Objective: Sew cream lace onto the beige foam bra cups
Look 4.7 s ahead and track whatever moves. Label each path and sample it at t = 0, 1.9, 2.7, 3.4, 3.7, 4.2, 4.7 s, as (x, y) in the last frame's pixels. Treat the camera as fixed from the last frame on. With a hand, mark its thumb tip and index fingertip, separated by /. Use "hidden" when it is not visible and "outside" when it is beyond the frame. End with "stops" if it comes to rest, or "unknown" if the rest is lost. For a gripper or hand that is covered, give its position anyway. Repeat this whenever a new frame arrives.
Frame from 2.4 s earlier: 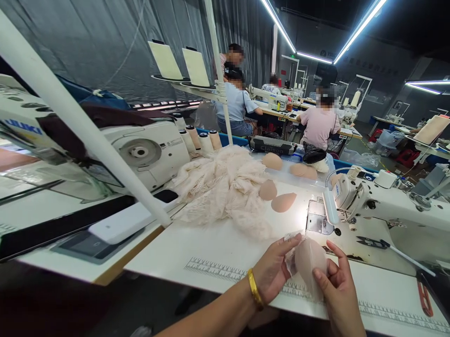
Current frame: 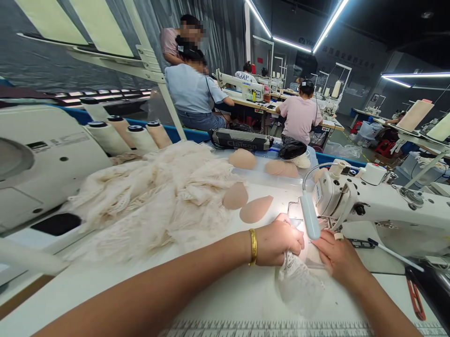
lace-covered beige foam cup: (302, 257) (309, 248) (306, 249) (308, 245) (309, 245) (310, 247) (310, 250)
left hand: (285, 256)/(289, 263) (300, 244)/(298, 247) (290, 250)/(295, 251) (294, 237)/(295, 247) (296, 237)/(296, 245) (300, 241)/(302, 244) (298, 251)/(294, 257)
right hand: (324, 247)/(311, 247) (327, 241)/(319, 237) (324, 247)/(310, 244) (326, 242)/(312, 233) (328, 238)/(322, 237) (327, 237)/(324, 236) (323, 251)/(313, 255)

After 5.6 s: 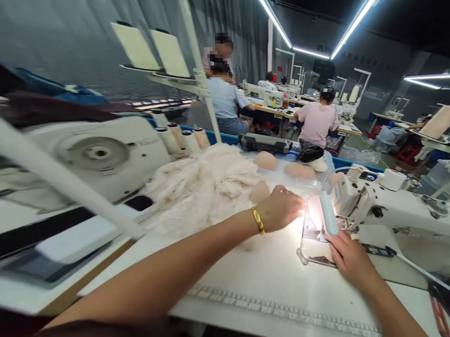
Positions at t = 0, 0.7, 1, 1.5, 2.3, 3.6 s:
beige foam bra cup: (278, 206) (278, 206) (278, 206) (278, 206) (283, 217) (309, 249)
cream lace piece: hidden (280, 253) (294, 280) (293, 257) (290, 279) (302, 265)
left hand: (300, 212)/(302, 214) (270, 241)/(261, 245) (293, 272)/(293, 258) (294, 258)/(284, 250) (285, 213)/(284, 214) (304, 247)/(297, 250)
right hand: (335, 246)/(326, 244) (292, 293)/(289, 259) (295, 263)/(291, 258) (303, 260)/(305, 266) (325, 241)/(315, 249) (328, 250)/(313, 250)

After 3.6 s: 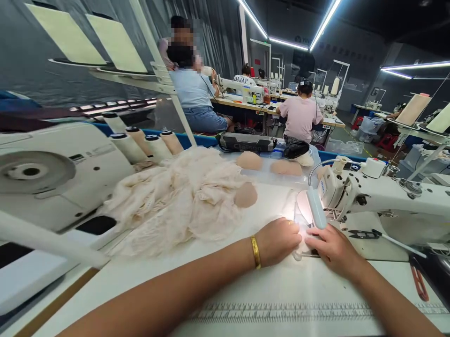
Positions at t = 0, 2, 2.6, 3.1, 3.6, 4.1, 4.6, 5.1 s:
beige foam bra cup: (301, 243) (306, 237) (306, 231) (289, 248) (279, 288) (292, 281) (298, 275) (311, 264)
cream lace piece: (295, 260) (304, 239) (304, 235) (285, 243) (279, 278) (289, 276) (294, 269) (308, 283)
right hand: (319, 241)/(305, 244) (324, 239)/(313, 241) (323, 237)/(313, 237) (303, 245)/(307, 229) (297, 296)/(297, 271) (303, 274)/(312, 240) (303, 275)/(315, 239) (320, 241)/(315, 250)

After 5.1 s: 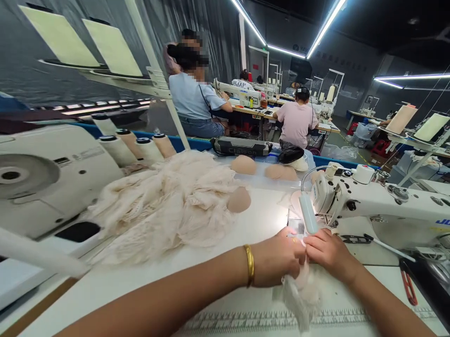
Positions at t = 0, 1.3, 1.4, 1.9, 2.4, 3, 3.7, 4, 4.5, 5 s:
beige foam bra cup: (302, 271) (308, 254) (307, 251) (305, 243) (304, 236) (300, 240) (308, 242) (310, 243) (303, 238) (301, 233)
cream lace piece: (300, 292) (310, 276) (308, 271) (305, 261) (304, 251) (300, 244) (308, 245) (310, 246) (304, 242) (300, 237)
left hand: (287, 279)/(285, 288) (295, 264)/(297, 270) (294, 258)/(295, 263) (290, 250)/(293, 255) (294, 241)/(293, 244) (293, 255)/(297, 241) (295, 244)/(302, 249) (302, 250)/(302, 251) (294, 238)/(300, 244) (298, 237)/(299, 241)
right hand: (313, 248)/(307, 257) (321, 243)/(310, 244) (322, 242)/(310, 242) (325, 245)/(315, 250) (326, 234)/(318, 233) (312, 249)/(306, 245) (331, 238)/(319, 245) (324, 240)/(319, 248) (317, 239)/(309, 240) (317, 239)/(309, 234)

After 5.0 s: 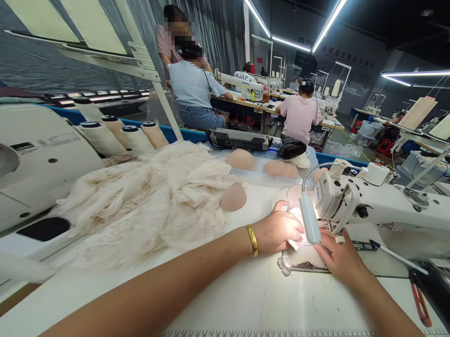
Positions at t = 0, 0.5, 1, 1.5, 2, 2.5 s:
left hand: (297, 241)/(299, 245) (297, 239)/(303, 243) (294, 239)/(297, 247) (291, 242)/(296, 245) (299, 261)/(292, 261) (301, 247)/(298, 247)
right hand: (318, 244)/(309, 238) (327, 240)/(323, 240) (328, 239)/(325, 242) (328, 241)/(326, 243) (316, 258)/(310, 265) (317, 245)/(310, 243)

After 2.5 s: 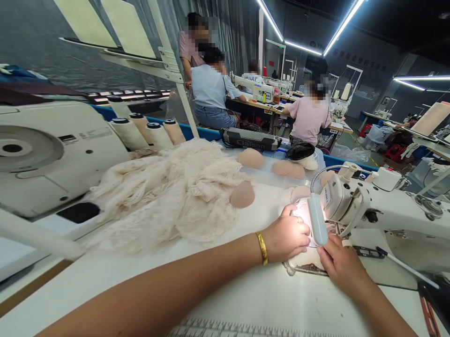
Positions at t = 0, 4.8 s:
black thread snips: (370, 252) (353, 263)
left hand: (306, 248)/(302, 247) (196, 135)/(188, 124)
right hand: (322, 247)/(315, 245) (360, 278)/(355, 265)

